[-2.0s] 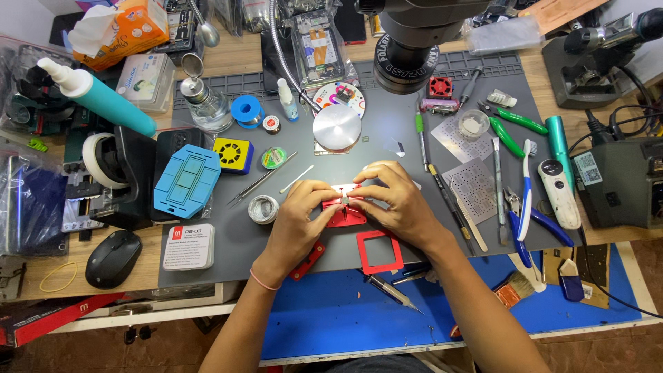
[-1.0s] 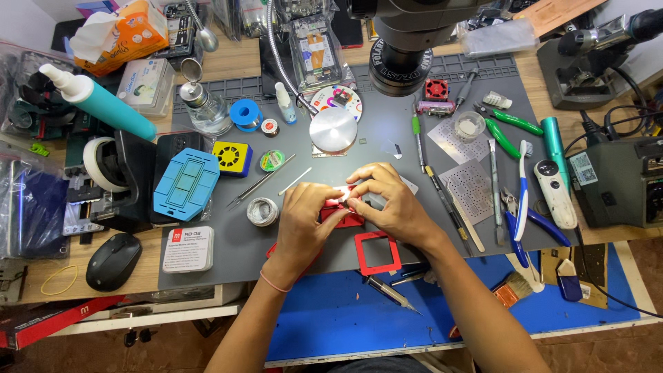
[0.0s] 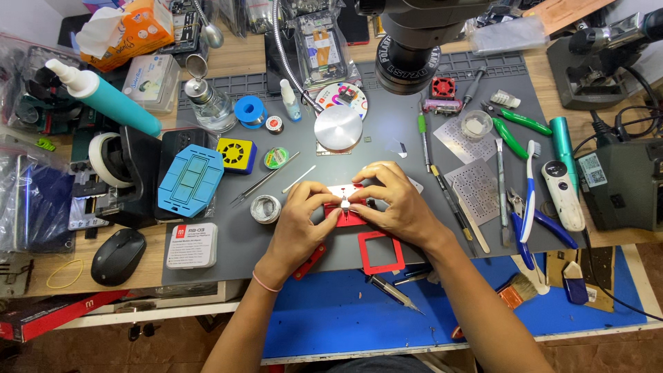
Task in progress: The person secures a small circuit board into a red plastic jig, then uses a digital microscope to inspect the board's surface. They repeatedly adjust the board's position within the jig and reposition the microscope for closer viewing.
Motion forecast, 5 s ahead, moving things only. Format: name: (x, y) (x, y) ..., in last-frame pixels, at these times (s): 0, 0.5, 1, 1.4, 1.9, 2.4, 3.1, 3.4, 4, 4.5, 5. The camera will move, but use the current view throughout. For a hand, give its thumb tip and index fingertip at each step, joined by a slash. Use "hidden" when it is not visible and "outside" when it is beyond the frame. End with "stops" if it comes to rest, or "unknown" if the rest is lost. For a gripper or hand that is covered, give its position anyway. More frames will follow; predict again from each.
right hand: (353, 204)/(354, 202) (353, 204)/(355, 201) (352, 204)/(353, 201) (359, 194)/(359, 192) (374, 200)/(377, 199) (373, 203)/(374, 197) (374, 199)/(377, 197) (374, 205)/(367, 196) (374, 201)/(375, 197) stops

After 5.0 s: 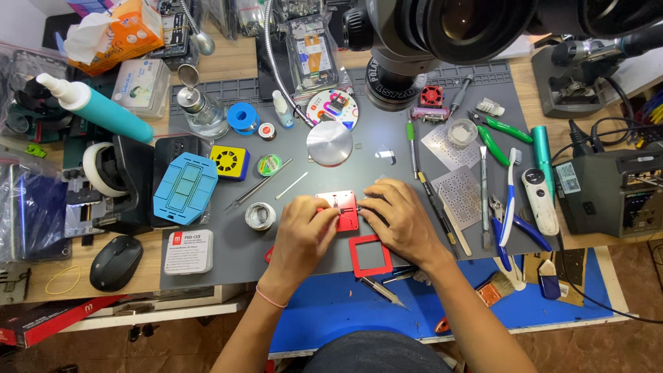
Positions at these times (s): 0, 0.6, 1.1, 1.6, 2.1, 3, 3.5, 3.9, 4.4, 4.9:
left hand: (335, 218)/(337, 214) (338, 226)/(338, 212) (338, 236)/(336, 211) (341, 240)/(337, 214) (341, 240)/(338, 213) (341, 238)/(338, 212) (342, 239)/(335, 212) (337, 236)/(331, 214) stops

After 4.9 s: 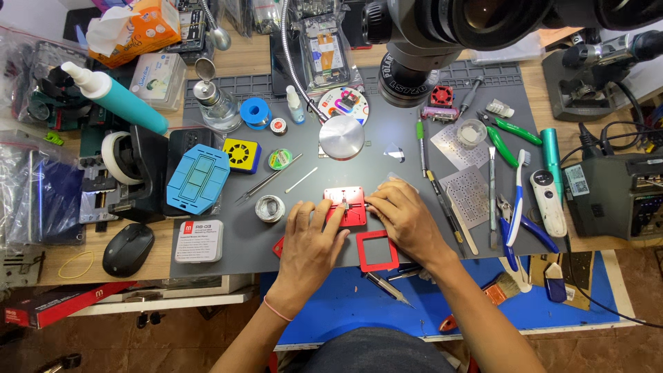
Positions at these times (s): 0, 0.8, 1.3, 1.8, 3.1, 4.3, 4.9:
left hand: (345, 230)/(341, 209) (345, 228)/(340, 207) (346, 219)/(340, 193) (350, 232)/(337, 176) (345, 235)/(346, 180) (344, 235)/(348, 182) (345, 233)/(348, 187)

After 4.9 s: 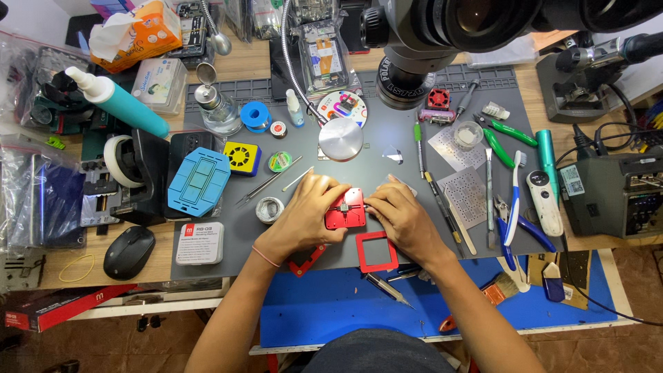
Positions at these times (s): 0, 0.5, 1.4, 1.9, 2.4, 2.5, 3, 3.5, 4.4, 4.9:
right hand: (366, 209)/(364, 202) (366, 208)/(365, 202) (365, 208)/(365, 202) (373, 207)/(371, 195) (357, 213)/(350, 208) (357, 216)/(350, 213) (359, 218)/(349, 206) (358, 219)/(348, 207) (359, 220)/(348, 210) (358, 221)/(352, 212)

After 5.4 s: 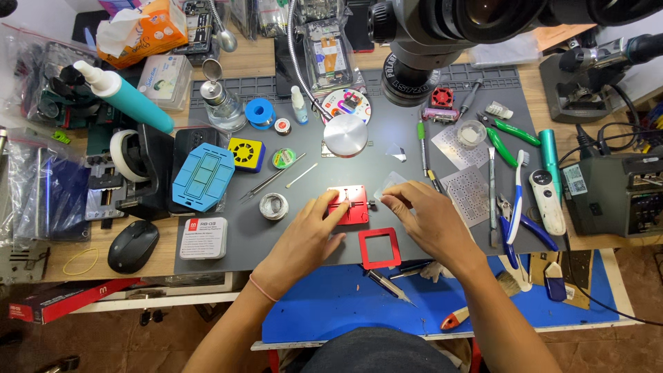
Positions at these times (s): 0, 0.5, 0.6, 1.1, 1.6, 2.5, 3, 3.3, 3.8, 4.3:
red notched square frame with magnets: (304, 249) (304, 249) (304, 249) (304, 249) (304, 249) (304, 249) (301, 248) (305, 251) (347, 236) (348, 214)
left hand: (340, 236)/(348, 204) (340, 212)/(341, 201) (343, 211)/(343, 201) (341, 208)/(339, 204) (341, 208)/(339, 204) (280, 218)/(286, 207) (311, 269)/(280, 228) (317, 273)/(269, 234) (327, 240)/(331, 225) (331, 227)/(325, 211)
right hand: (386, 198)/(385, 200) (385, 203)/(384, 204) (385, 202)/(384, 204) (385, 203)/(384, 205) (368, 218)/(369, 214) (408, 209)/(425, 229) (376, 231)/(368, 228) (371, 246)/(364, 230) (368, 223)/(359, 209) (370, 211)/(366, 198)

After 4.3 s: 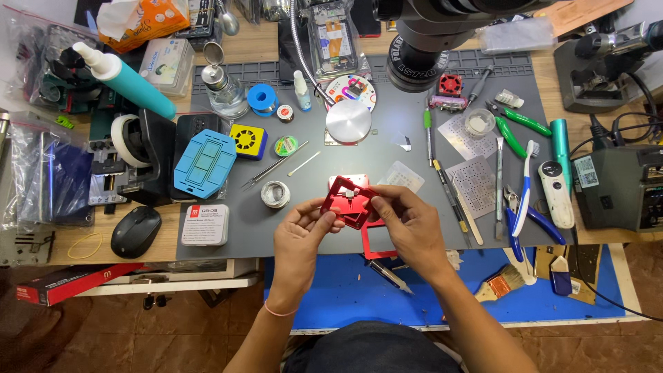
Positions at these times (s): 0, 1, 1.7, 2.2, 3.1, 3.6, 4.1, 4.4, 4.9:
red notched square frame with magnets: (349, 202) (346, 210) (367, 204) (346, 193) stops
square metal reballing stencil: (400, 181) (400, 181) (400, 181) (400, 181) (400, 181) (400, 182) (399, 171) (366, 203) (367, 189)
left hand: (332, 214)/(326, 199) (329, 221)/(334, 218) (314, 200)/(325, 191) (341, 225)/(325, 169) (343, 223)/(330, 165) (345, 223)/(330, 171) (332, 204)/(326, 181) (355, 196)/(357, 189) (353, 199)/(350, 200)
right hand: (372, 199)/(368, 185) (347, 240)/(355, 190) (403, 195)/(358, 217) (359, 215)/(359, 170) (362, 210)/(367, 167) (402, 201)/(416, 168) (410, 181)/(410, 174) (385, 190)/(378, 172) (380, 181)/(382, 183)

